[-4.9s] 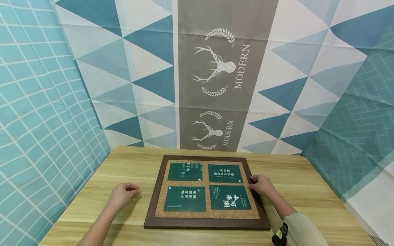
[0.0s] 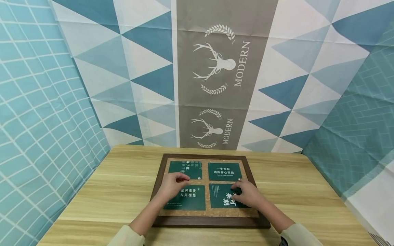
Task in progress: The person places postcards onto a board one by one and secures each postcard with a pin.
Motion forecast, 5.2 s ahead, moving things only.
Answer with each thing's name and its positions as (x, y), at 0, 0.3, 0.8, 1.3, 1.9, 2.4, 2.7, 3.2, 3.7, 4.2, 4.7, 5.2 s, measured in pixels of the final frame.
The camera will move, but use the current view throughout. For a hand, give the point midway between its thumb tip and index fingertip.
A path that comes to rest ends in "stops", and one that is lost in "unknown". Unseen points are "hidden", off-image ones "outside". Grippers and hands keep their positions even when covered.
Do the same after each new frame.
small silver pushpin: (190, 180) (195, 182) (201, 188) (208, 192) (214, 199) (215, 203) stops
left hand: (186, 183) (190, 185) (197, 189) (205, 194) (212, 202) stops

